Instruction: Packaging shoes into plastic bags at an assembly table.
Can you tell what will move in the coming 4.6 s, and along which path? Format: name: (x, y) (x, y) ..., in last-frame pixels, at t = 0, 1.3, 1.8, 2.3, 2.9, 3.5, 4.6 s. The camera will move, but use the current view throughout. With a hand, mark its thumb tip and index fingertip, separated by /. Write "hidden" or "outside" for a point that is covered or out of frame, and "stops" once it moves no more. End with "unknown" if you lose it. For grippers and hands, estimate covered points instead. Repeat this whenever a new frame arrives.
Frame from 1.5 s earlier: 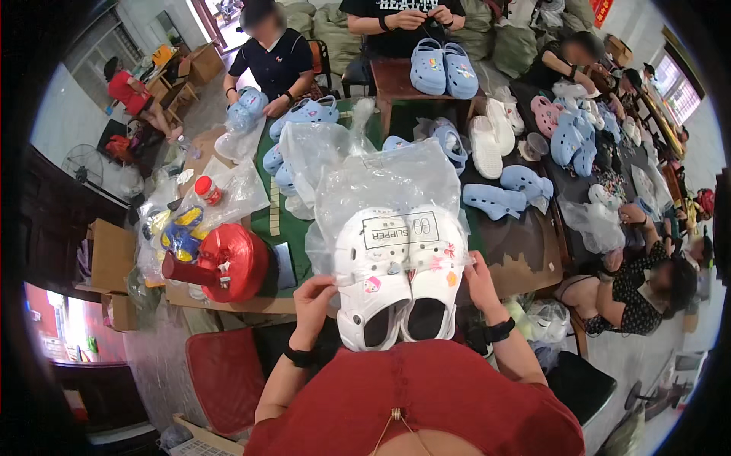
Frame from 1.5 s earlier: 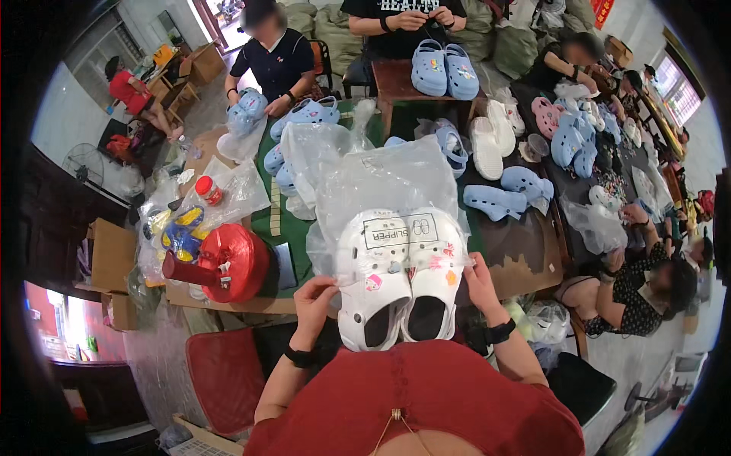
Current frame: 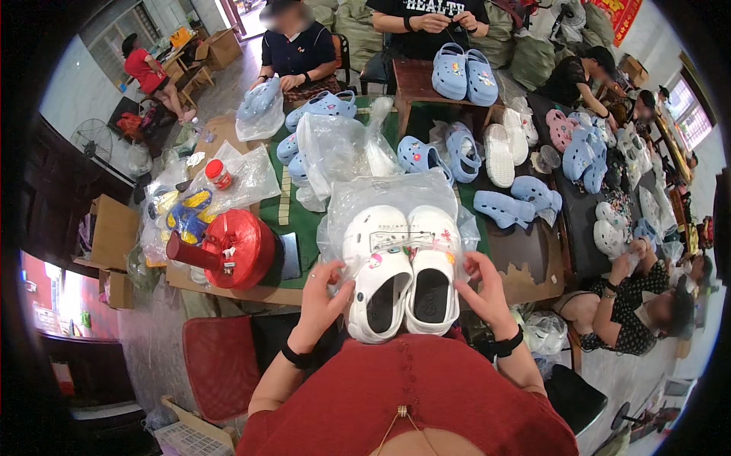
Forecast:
clear plastic bag with SLIPPER label: (396, 226) (407, 214) (408, 217) (411, 212) (405, 207) (403, 206) (398, 217)
left hand: (349, 286)/(344, 268) (353, 272)/(353, 266) (357, 272)/(361, 261) (357, 287)/(355, 273) (364, 262)/(361, 245) (353, 253)/(357, 234) (335, 297)/(337, 288)
right hand: (460, 283)/(465, 257) (447, 273)/(449, 267) (435, 270)/(441, 259) (443, 272)/(444, 276) (418, 255)/(437, 244) (411, 251)/(408, 239) (454, 282)/(452, 268)

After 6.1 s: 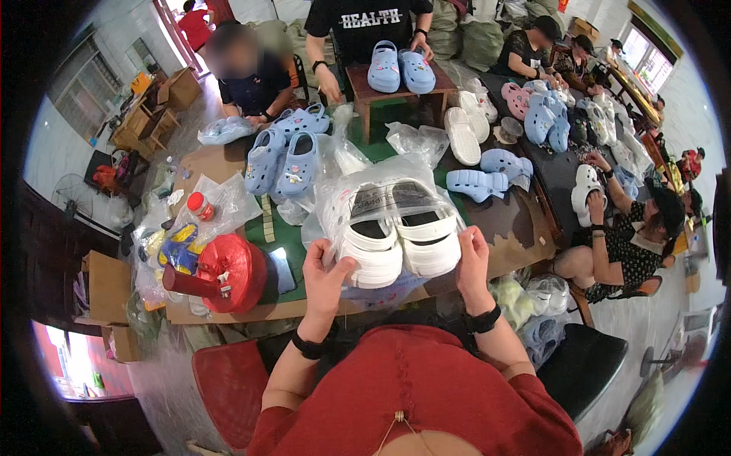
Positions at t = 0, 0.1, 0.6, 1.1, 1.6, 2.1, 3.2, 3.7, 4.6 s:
pair of white clogs with charms: (389, 228) (389, 226) (392, 222) (391, 225) (399, 207) (391, 209) (385, 209) (397, 213) (530, 305)
clear plastic bag with SLIPPER label: (383, 205) (382, 203) (384, 201) (379, 212) (390, 207) (383, 213) (384, 214) (393, 210) (529, 309)
left hand: (351, 258)/(336, 247) (349, 255)/(333, 249) (323, 233)/(321, 235) (338, 261)/(321, 263) (352, 262)/(334, 266) (329, 271)/(327, 270) (371, 310)/(344, 246) (363, 296)/(342, 242) (354, 287)/(339, 245)
right hand: (463, 232)/(458, 236) (465, 230)/(463, 239) (432, 267)/(441, 233) (438, 256)/(451, 245) (437, 251)/(449, 242) (425, 256)/(442, 243) (372, 273)/(383, 234) (368, 265)/(376, 240) (523, 319)/(545, 311)

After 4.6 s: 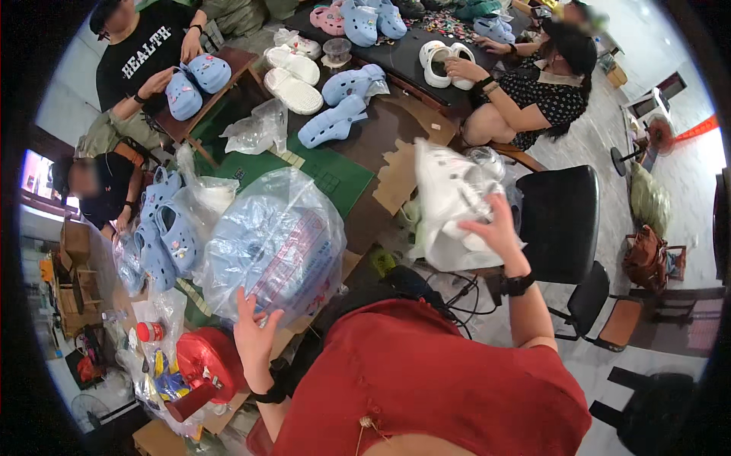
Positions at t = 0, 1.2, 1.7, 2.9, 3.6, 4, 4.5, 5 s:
pair of white clogs with charms: (457, 207) (502, 215) stops
clear plastic bag with SLIPPER label: (459, 212) (504, 204) stops
pair of light blue clogs with charms: (167, 245) (167, 245) (167, 245) (167, 245) (167, 245) (171, 251) (163, 270) (266, 242)
crumpled clear plastic bag: hidden hidden hidden hidden hidden hidden (144, 278) (261, 210)
left hand: (280, 313)/(242, 288) (282, 310)/(251, 300) (293, 320)/(259, 314) (202, 281)/(182, 279) (178, 230)/(154, 239) (166, 244)/(159, 243) (161, 295)/(150, 285) (245, 253)/(251, 239)
right hand: (458, 226)/(477, 202) (402, 162)/(401, 150) (365, 139)/(371, 123) (295, 222)/(275, 209) (307, 271)/(287, 244) (303, 272)/(281, 246) (297, 268)/(268, 243) outside/(457, 442)

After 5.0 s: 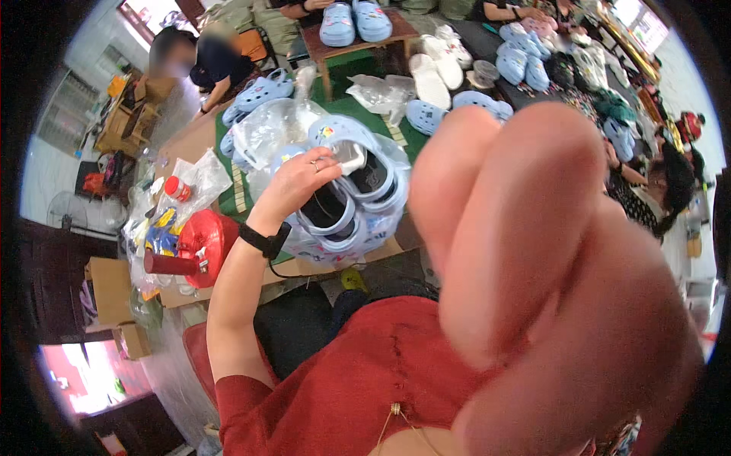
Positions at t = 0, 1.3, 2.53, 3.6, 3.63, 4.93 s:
pair of light blue clogs with charms: (340, 182) (320, 191) (293, 181) (230, 193) stops
crumpled clear plastic bag: (348, 157) (360, 174) (339, 179) (302, 194) (305, 188) (332, 197)
left hand: (315, 182)/(327, 173) (330, 258)/(322, 234) (360, 225)/(337, 199) (281, 252)/(272, 207) (282, 248)/(272, 207) (257, 223)/(261, 219)
right hand: (478, 449)/(459, 360) (383, 186)/(400, 158) (346, 195)/(343, 188) (316, 303)/(304, 296) (316, 304)/(303, 294) (373, 211)/(393, 174)

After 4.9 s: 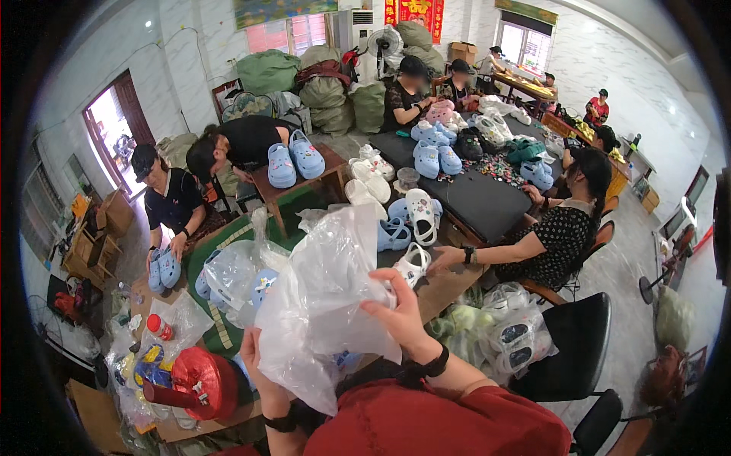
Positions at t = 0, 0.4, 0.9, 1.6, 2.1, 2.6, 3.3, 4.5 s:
crumpled clear plastic bag: (326, 306) (324, 310) (326, 299) (314, 315) (320, 313) (322, 323) (309, 286) (282, 280)
left hand: (267, 335)/(269, 332) (243, 332)/(253, 308) (276, 328)/(271, 313) (244, 336)/(250, 326) (235, 310)/(236, 310) (264, 296)/(241, 268) (300, 318)/(273, 282) (257, 321)/(263, 315)
right hand: (362, 307)/(369, 277) (365, 309)/(366, 273) (354, 328)/(350, 287) (377, 293)/(396, 271) (384, 293)/(377, 291) (383, 318)/(375, 299) (351, 287)/(348, 280) (313, 307)/(311, 290)

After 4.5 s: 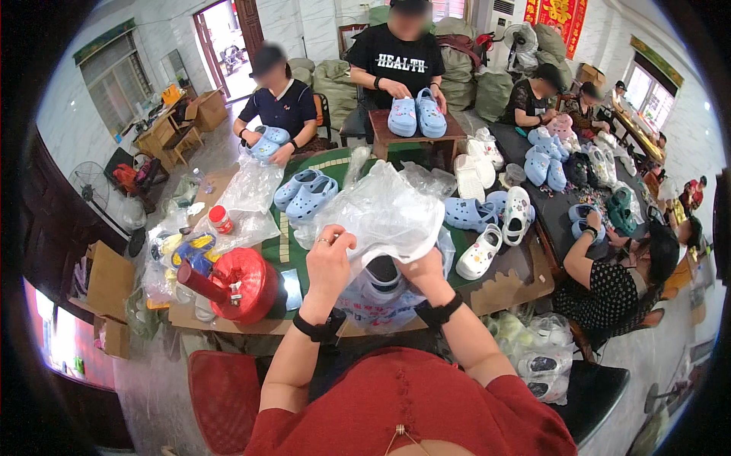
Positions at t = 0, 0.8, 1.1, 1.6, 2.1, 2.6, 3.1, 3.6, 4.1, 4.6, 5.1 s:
pair of light blue clogs with charms: (394, 268) (450, 279) (428, 290) (427, 299) (425, 302) (412, 291) (412, 294) (419, 290) (429, 292) (424, 299) (421, 300)
crumpled clear plastic bag: (377, 217) (372, 224) (368, 225) (362, 229) (379, 225) (385, 227) (374, 231) (352, 232) (367, 227) (374, 229) (385, 207)
left hand: (340, 245)/(350, 241) (395, 274)/(391, 240) (382, 279)/(382, 252) (370, 265)/(376, 251) (377, 267)/(387, 258) (348, 266)/(344, 253) (349, 281)/(345, 264) (367, 266)/(351, 249) (380, 257)/(375, 251) (391, 260)/(396, 247) (382, 273)/(393, 262)
right hand: (393, 254)/(398, 237) (474, 299)/(491, 299) (449, 307)/(464, 304) (439, 315)/(449, 306) (439, 311)/(454, 308) (427, 304)/(443, 302) (432, 302)/(450, 303) (426, 304)/(442, 302) (435, 307)/(449, 306) (432, 317)/(439, 308) (426, 313)/(438, 307)

